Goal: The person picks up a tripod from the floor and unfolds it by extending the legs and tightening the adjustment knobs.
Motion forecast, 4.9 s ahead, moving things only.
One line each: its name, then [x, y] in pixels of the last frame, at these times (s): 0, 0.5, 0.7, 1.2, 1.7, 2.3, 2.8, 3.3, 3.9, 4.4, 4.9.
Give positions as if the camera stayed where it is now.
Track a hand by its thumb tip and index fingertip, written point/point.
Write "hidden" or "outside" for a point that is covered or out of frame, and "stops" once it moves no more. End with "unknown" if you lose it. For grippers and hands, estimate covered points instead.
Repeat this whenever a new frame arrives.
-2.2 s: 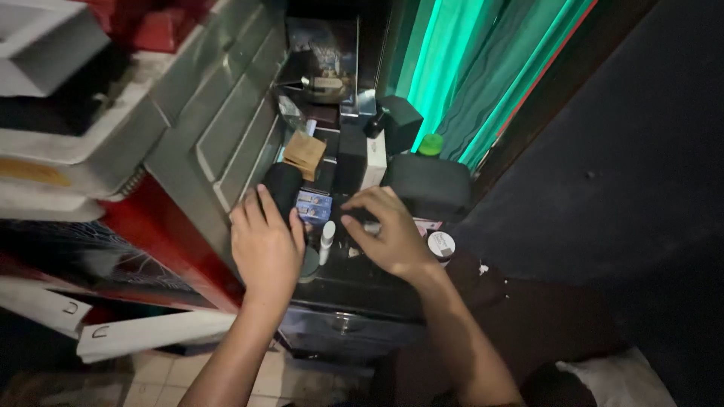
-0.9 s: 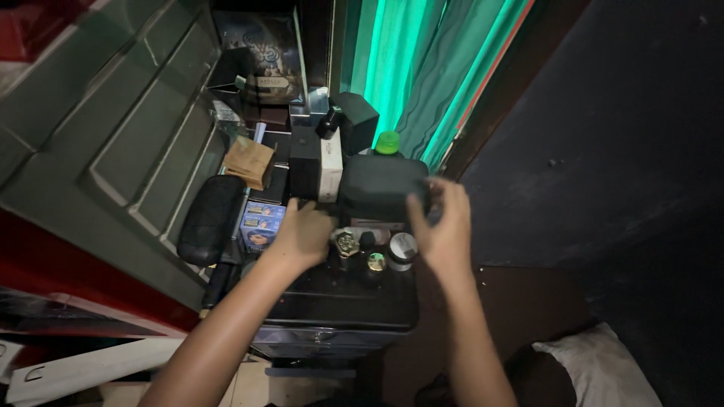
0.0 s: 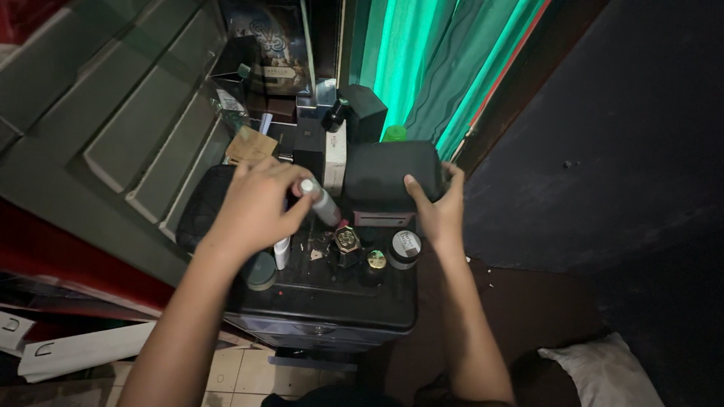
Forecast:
black zippered case: [391, 176] [349, 164] [350, 147] [353, 153] [346, 157] [377, 151] [376, 155] [366, 161] [314, 167] [313, 168] [305, 171]
white spray bottle with pink label: [321, 203] [254, 176] [251, 176] [288, 247] [298, 249] stops
left hand: [310, 200]/[308, 185] [250, 158]/[237, 148] [256, 145]/[245, 135] [300, 239]/[286, 224] [319, 257]/[310, 218] [308, 229]/[302, 216] [295, 243]/[315, 210] [316, 245]/[337, 230] [313, 235]/[322, 233] [320, 217]/[316, 223] [326, 208]/[312, 215]
right hand: [409, 179]/[440, 164] [367, 175]/[393, 126] [366, 161]/[397, 109] [370, 166]/[399, 119] [365, 167]/[390, 121] [397, 166]/[430, 127] [398, 172]/[430, 132] [386, 177]/[417, 137] [325, 184]/[327, 134] [327, 181]/[319, 134] [316, 190]/[304, 148]

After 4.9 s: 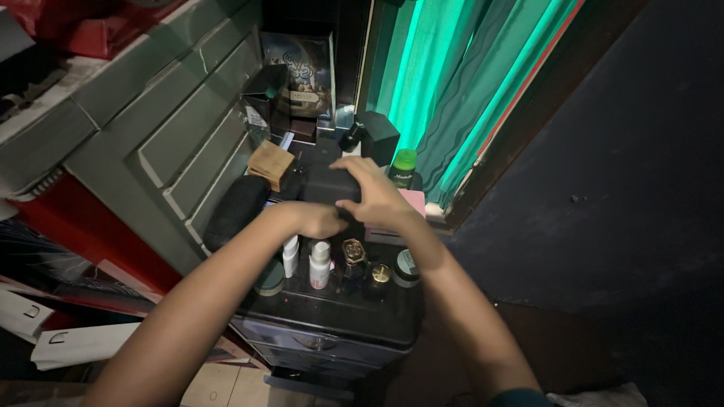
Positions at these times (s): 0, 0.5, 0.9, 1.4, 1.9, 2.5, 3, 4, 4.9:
black zippered case: [329, 190] [341, 203] [340, 209] [343, 207] [343, 198] [345, 197] [353, 206] stops
white spray bottle with pink label: [320, 265] [320, 265] [320, 265] [320, 265] [320, 265] [320, 265] [320, 265] [345, 267] [346, 258]
dark bottle with gold cap: [380, 278] [380, 278] [380, 278] [380, 278] [380, 278] [380, 278] [380, 278] [392, 269] [404, 279]
left hand: [345, 227]/[331, 232] [326, 199]/[330, 198] [311, 181]/[316, 175] [317, 194]/[322, 182] [328, 185]/[330, 167] [331, 200]/[334, 159] [345, 289]/[308, 259] [345, 290]/[324, 266] [344, 280]/[325, 264]
right hand: [339, 207]/[333, 168] [345, 215]/[342, 170] [359, 208]/[369, 165] [362, 202]/[359, 183] [351, 208]/[357, 165] [353, 211]/[366, 162] [414, 263]/[428, 230] [388, 295]/[406, 256] [399, 295]/[412, 266]

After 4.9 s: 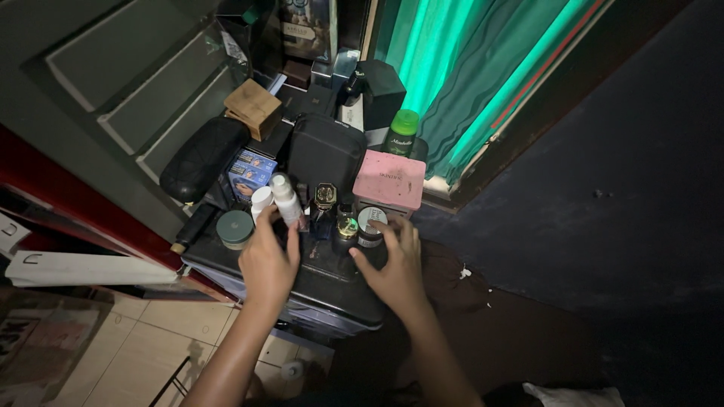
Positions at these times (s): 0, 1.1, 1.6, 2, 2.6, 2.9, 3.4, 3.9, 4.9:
white spray bottle with pink label: [286, 200] [289, 220] [270, 218] [270, 218] hidden hidden hidden hidden hidden
dark bottle with gold cap: [346, 232] hidden hidden [295, 225] hidden hidden hidden hidden hidden
left hand: [293, 227]/[272, 206] [289, 243]/[280, 221] [267, 250]/[261, 242] [208, 288]/[201, 287] outside unknown
right hand: [353, 252]/[373, 222] [287, 230]/[299, 186] [279, 230]/[281, 197] [214, 266]/[219, 240] outside unknown

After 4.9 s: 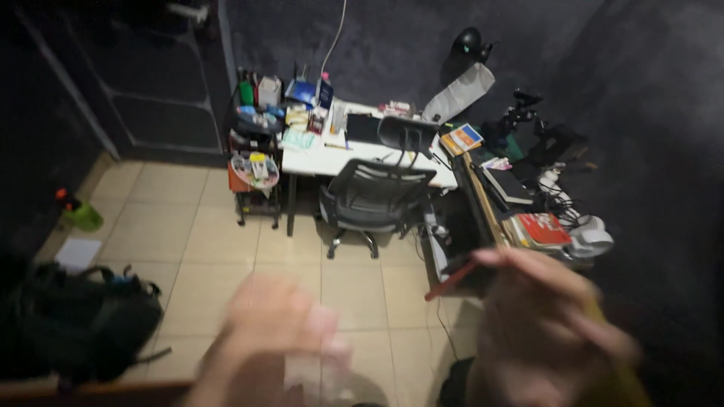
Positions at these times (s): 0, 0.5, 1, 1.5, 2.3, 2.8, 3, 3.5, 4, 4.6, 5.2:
left hand: [298, 378]/[317, 294] [352, 190]/[355, 195] [396, 129]/[396, 133] [399, 148]/[396, 152] [325, 188]/[321, 191] [299, 213]/[294, 217] [295, 219]/[289, 223] [319, 262]/[307, 265] [320, 345]/[314, 345] [321, 388]/[327, 383] [426, 340]/[429, 342]
right hand: outside/[566, 341] [380, 196]/[380, 175] [430, 133]/[430, 128] [421, 134]/[424, 136] [314, 213]/[320, 217] [288, 257]/[306, 265] [284, 279]/[303, 285] [307, 321]/[305, 324] [318, 392]/[323, 402] outside [423, 345]/[426, 345]

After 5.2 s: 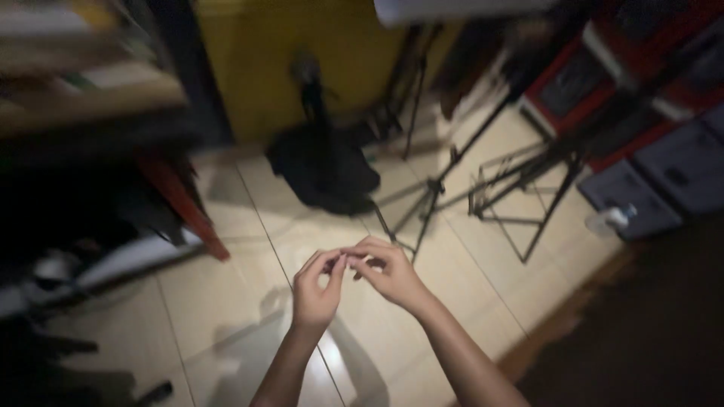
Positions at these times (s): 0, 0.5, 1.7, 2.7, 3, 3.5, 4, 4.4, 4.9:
black camera tripod: [313, 107] [313, 107] [313, 107] [324, 126] [312, 130] [316, 110] [317, 92] [319, 62] [405, 221]
left hand: [344, 259]/[344, 252] [152, 130]/[153, 117] [304, 113]/[308, 88] [318, 141]/[309, 128] [333, 154]/[294, 123] [324, 130]/[284, 85] [327, 109]/[284, 41] [329, 107]/[285, 13] [419, 340]/[388, 214]
right hand: [352, 262]/[345, 256] [261, 158]/[252, 143] [314, 99]/[323, 78] [319, 116]/[322, 84] [311, 125]/[318, 95] [307, 106]/[344, 54] [316, 146]/[326, 93] [295, 125]/[335, 34] [399, 303]/[486, 218]

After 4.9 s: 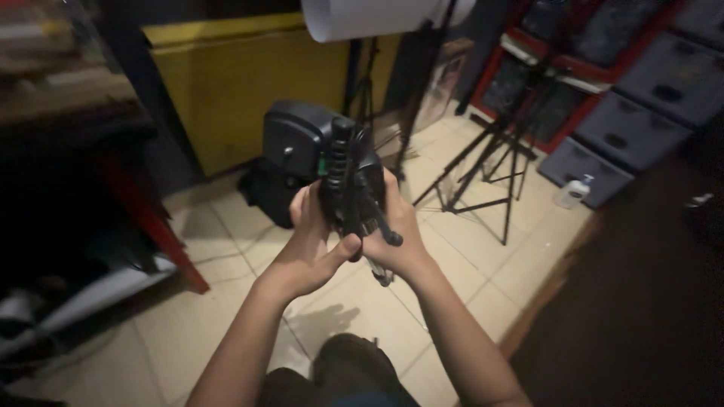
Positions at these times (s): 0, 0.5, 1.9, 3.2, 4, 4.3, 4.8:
black camera tripod: [345, 192] [447, 256] hidden outside outside outside outside
left hand: [360, 248]/[331, 186] [450, 285]/[437, 257] unknown
right hand: [343, 228]/[374, 168] [450, 282]/[474, 232] unknown

